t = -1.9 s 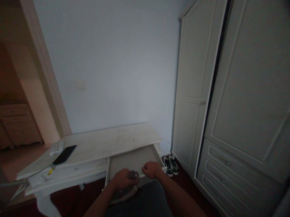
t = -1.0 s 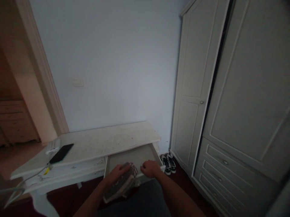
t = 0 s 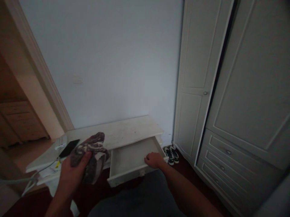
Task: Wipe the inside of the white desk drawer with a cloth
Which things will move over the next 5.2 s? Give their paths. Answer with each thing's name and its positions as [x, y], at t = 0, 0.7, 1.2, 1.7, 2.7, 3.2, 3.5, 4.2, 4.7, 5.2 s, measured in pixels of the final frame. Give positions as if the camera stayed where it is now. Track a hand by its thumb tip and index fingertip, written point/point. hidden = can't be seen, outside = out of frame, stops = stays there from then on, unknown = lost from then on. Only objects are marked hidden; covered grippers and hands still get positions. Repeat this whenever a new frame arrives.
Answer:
brown patterned cloth: [130, 172] [133, 175] [119, 167] [133, 174] [134, 171] [129, 170] [127, 169] [134, 172] [136, 172] [149, 175]
right hand: [145, 158]/[148, 161] [145, 159]/[148, 161] [145, 158]/[149, 161] [145, 159]/[149, 161] [146, 158]/[149, 161] [145, 158]/[149, 161] [145, 159]/[149, 161] [146, 158]/[149, 161] [148, 149]/[148, 156] [148, 163]/[146, 157]

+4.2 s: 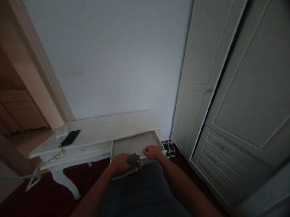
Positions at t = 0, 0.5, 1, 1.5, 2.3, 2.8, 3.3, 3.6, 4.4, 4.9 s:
brown patterned cloth: [133, 162] [135, 162] [147, 165] [133, 165] [134, 165] [155, 159] [137, 163] [155, 159] [151, 160] [133, 166]
left hand: [135, 167]/[133, 163] [137, 165]/[134, 162] [156, 160]/[157, 154] [127, 168]/[126, 166] [128, 167]/[128, 164] [129, 167]/[127, 164] [128, 166]/[128, 165] [129, 167]/[127, 163] [129, 167]/[126, 164] [128, 165]/[127, 165]
right hand: [144, 150]/[147, 153] [147, 142]/[147, 149] [147, 155]/[145, 149] [131, 172]/[133, 157] [124, 166]/[131, 157] [144, 150]/[151, 151] [128, 154]/[136, 154] [143, 149]/[150, 150] [139, 151]/[146, 152] [126, 154]/[132, 153]

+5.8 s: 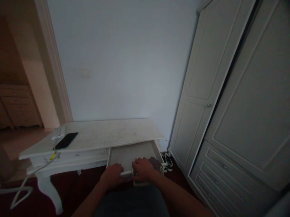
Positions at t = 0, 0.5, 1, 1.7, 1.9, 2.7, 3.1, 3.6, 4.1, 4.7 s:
brown patterned cloth: [150, 168] [143, 155] [138, 160] [139, 156] [130, 155] [142, 158] [118, 161] [120, 165] [144, 160] [123, 158]
left hand: [125, 177]/[122, 174] [123, 180]/[122, 176] [125, 180]/[124, 179] [125, 183]/[125, 180] [125, 181]/[125, 179] [125, 182]/[125, 180] [125, 182]/[126, 176] [124, 182]/[125, 175] stops
right hand: [129, 182]/[134, 167] [135, 146]/[139, 142] [135, 160]/[132, 150] [141, 160]/[137, 150] [127, 156]/[127, 148] [140, 161]/[138, 150] [115, 166]/[112, 156] [124, 174]/[117, 170] [147, 167]/[139, 157] [124, 163]/[120, 156]

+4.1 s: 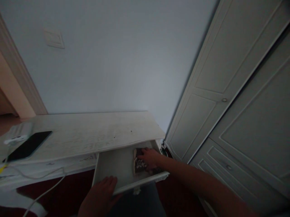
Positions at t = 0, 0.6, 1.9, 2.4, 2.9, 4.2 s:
brown patterned cloth: [142, 162] [117, 160] [115, 157] [136, 167] [118, 157] [116, 170]
right hand: [145, 170]/[137, 158] [117, 167]/[113, 157] [113, 163]/[109, 156] [138, 175]/[128, 169] [117, 162]/[113, 156] [114, 181]/[109, 178]

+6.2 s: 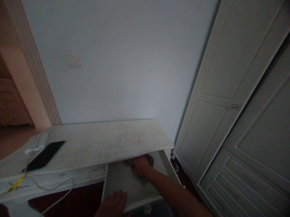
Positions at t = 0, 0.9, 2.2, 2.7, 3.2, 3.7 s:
brown patterned cloth: [141, 165] [122, 181] [121, 169] [135, 183] [148, 164] [136, 162]
right hand: [132, 167]/[131, 158] [118, 197]/[116, 195] [119, 176]/[115, 168] [133, 198]/[125, 187] [153, 170]/[147, 157] [137, 166]/[136, 157]

